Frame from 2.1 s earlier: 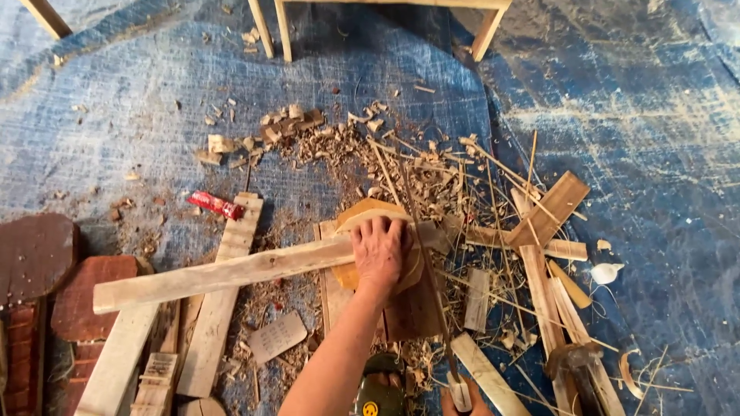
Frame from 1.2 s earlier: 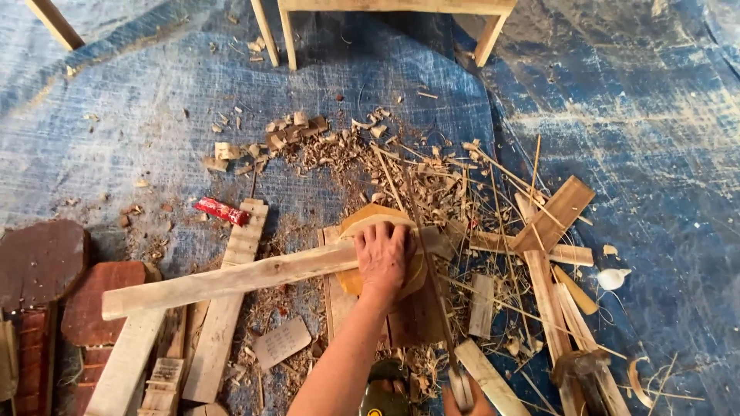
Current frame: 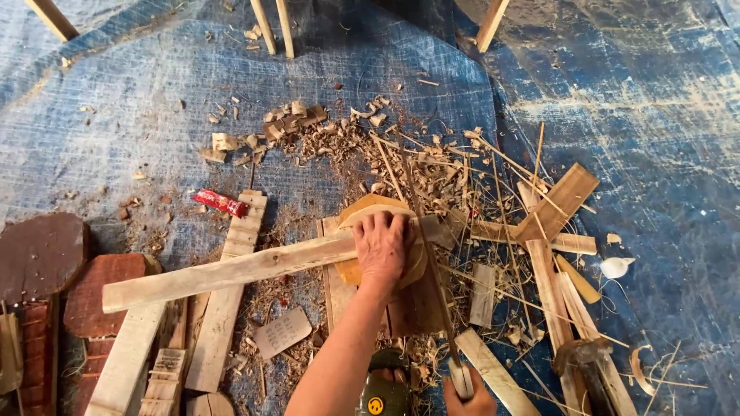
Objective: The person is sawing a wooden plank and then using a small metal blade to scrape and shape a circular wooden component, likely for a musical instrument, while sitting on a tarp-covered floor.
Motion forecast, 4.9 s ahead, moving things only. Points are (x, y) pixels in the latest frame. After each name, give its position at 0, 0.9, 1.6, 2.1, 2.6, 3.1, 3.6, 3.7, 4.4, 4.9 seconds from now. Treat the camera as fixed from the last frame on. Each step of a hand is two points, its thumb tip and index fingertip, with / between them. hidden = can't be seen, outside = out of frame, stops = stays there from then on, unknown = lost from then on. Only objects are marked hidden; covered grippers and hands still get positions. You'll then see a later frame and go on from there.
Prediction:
hand saw with pale handle: (435, 277) (436, 284) (429, 257) (431, 263) (432, 266) (433, 266) (431, 265) (427, 247) (432, 274) (436, 284)
right hand: (447, 386)/(455, 368) (445, 394)/(455, 375) (441, 370)/(450, 356) (442, 371)/(453, 356) (442, 374)/(455, 359) (443, 375)/(458, 358) (442, 373)/(454, 358) (441, 364)/(454, 350) (441, 385)/(453, 366) (442, 386)/(451, 367)

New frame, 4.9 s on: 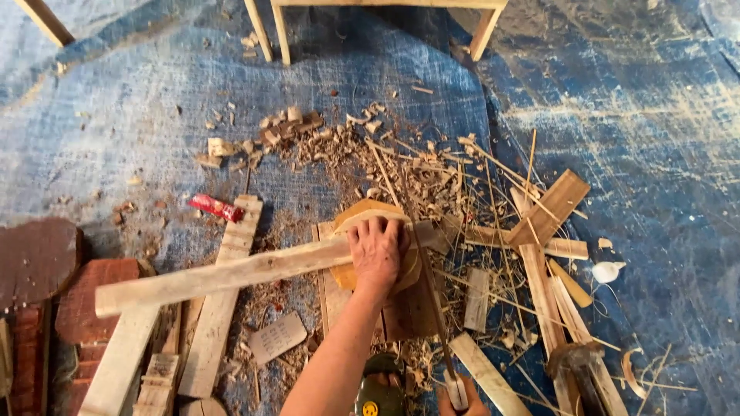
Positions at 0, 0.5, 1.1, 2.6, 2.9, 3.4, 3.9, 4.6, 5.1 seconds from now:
hand saw with pale handle: (432, 289) (425, 271) (427, 302) (428, 291) (420, 260) (419, 264) (421, 259) (429, 293) (421, 260)
right hand: (439, 392)/(448, 372) (436, 381)/(444, 366) (436, 390)/(441, 381) (433, 395)/(443, 376) (430, 370)/(440, 358) (432, 375)/(441, 359) (435, 374)/(447, 356) (435, 394)/(445, 376) (430, 374)/(440, 360)

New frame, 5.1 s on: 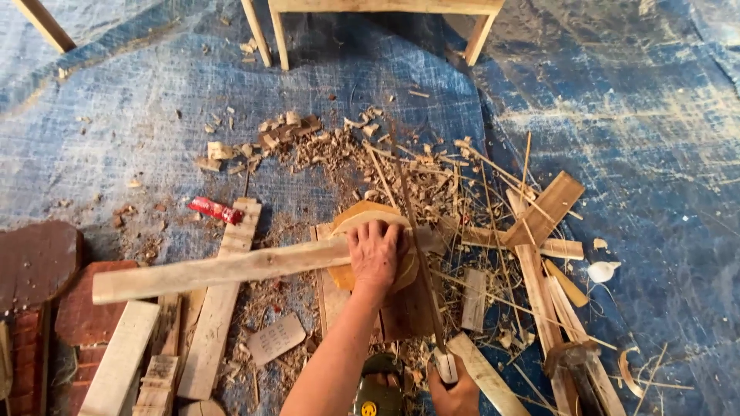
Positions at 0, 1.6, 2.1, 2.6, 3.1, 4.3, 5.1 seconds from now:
hand saw with pale handle: (421, 260) (415, 289) (418, 251) (414, 257) (418, 266) (438, 172) (420, 324)
long pale wooden plank: (262, 263) (268, 279) (284, 267) (285, 267) (278, 266) (316, 280) (351, 280)
yellowish octagonal wooden piece: (372, 247) (380, 258) (371, 251) (371, 252) (370, 248) (388, 263) (404, 266)
left hand: (402, 239)/(393, 229) (386, 251)/(372, 221) (403, 246)/(391, 214) (404, 245)/(392, 216) (402, 240)/(392, 210) (415, 249)/(403, 223) (430, 249)/(422, 233)
right hand: (431, 373)/(440, 359) (408, 364)/(419, 349) (408, 369)/(419, 354) (415, 366)/(424, 354) (409, 355)/(424, 333) (464, 281)/(465, 276) (457, 383)/(452, 368)

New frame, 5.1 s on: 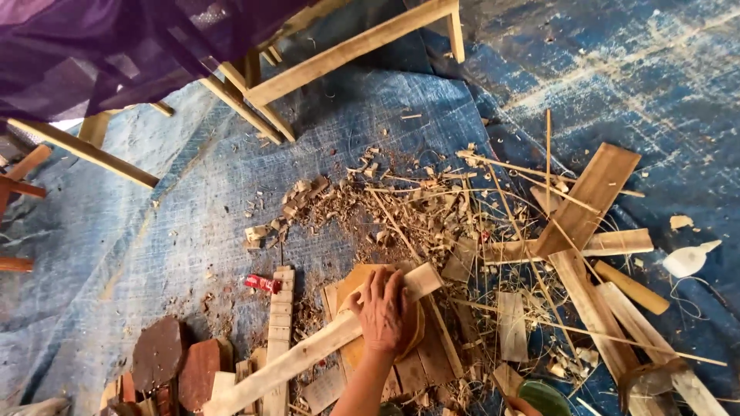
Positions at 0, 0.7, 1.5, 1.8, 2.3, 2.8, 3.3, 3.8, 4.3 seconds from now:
hand saw with pale handle: (451, 335) (432, 322) (416, 305) (415, 317) stops
long pale wooden plank: (324, 342) (316, 327) (305, 326) (296, 325) (293, 328) stops
yellowish octagonal wooden piece: (379, 312) (369, 293) (360, 292) (354, 292) stops
left hand: (404, 286)/(395, 269) (394, 260)/(384, 256) (392, 257)/(380, 259) (382, 255)/(373, 259) (380, 257)/(369, 259) (379, 257)/(368, 258) (379, 258)/(367, 256) (376, 257)/(365, 257) (379, 256)/(368, 250)
right hand: (501, 395)/(494, 377) (475, 406)/(470, 374) (454, 386)/(458, 356) (456, 398)/(459, 372) (461, 398)/(461, 367) (461, 392)/(463, 366) (460, 393)/(462, 367) (459, 400)/(461, 373) (459, 404)/(461, 376)

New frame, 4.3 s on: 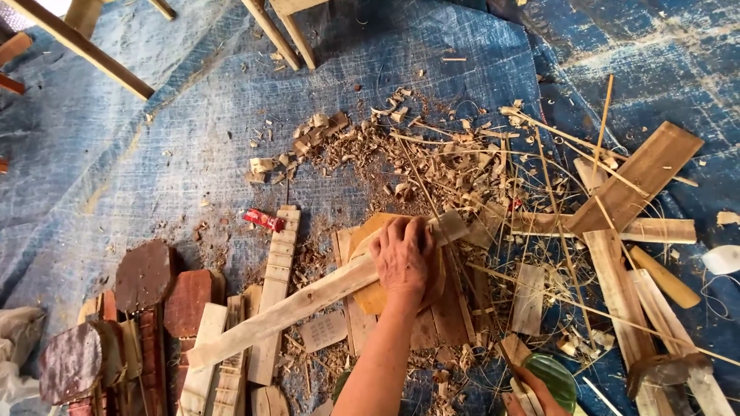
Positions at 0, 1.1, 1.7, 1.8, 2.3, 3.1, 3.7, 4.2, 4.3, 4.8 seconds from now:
hand saw with pale handle: (474, 295) (457, 261) (461, 268) (467, 286) (463, 275) (460, 261) (466, 270) (465, 272) (459, 258) (463, 265)
right hand: (506, 399)/(515, 371) (491, 359)/(499, 331) (493, 364)/(504, 334) (504, 385)/(518, 352) (496, 375)/(509, 348) (494, 356)/(504, 329) (500, 369)/(513, 338) (500, 370)/(514, 336) (493, 355)/(502, 327) (497, 365)/(510, 334)

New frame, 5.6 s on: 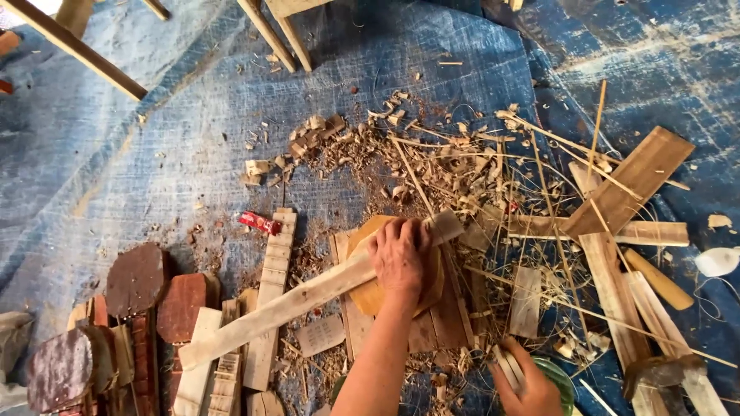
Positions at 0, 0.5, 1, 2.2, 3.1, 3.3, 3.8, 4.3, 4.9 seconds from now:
hand saw with pale handle: (459, 277) (449, 261) (454, 267) (451, 260) (470, 301) (453, 273) (454, 280) (457, 290) (451, 274)
right hand: (493, 373)/(504, 343) (482, 356)/(490, 326) (494, 365)/(502, 335) (486, 355)/(494, 329) (499, 401)/(511, 372) (490, 368)/(499, 339) (491, 377)/(498, 348) (495, 387)/(502, 358) (487, 369)/(492, 339)

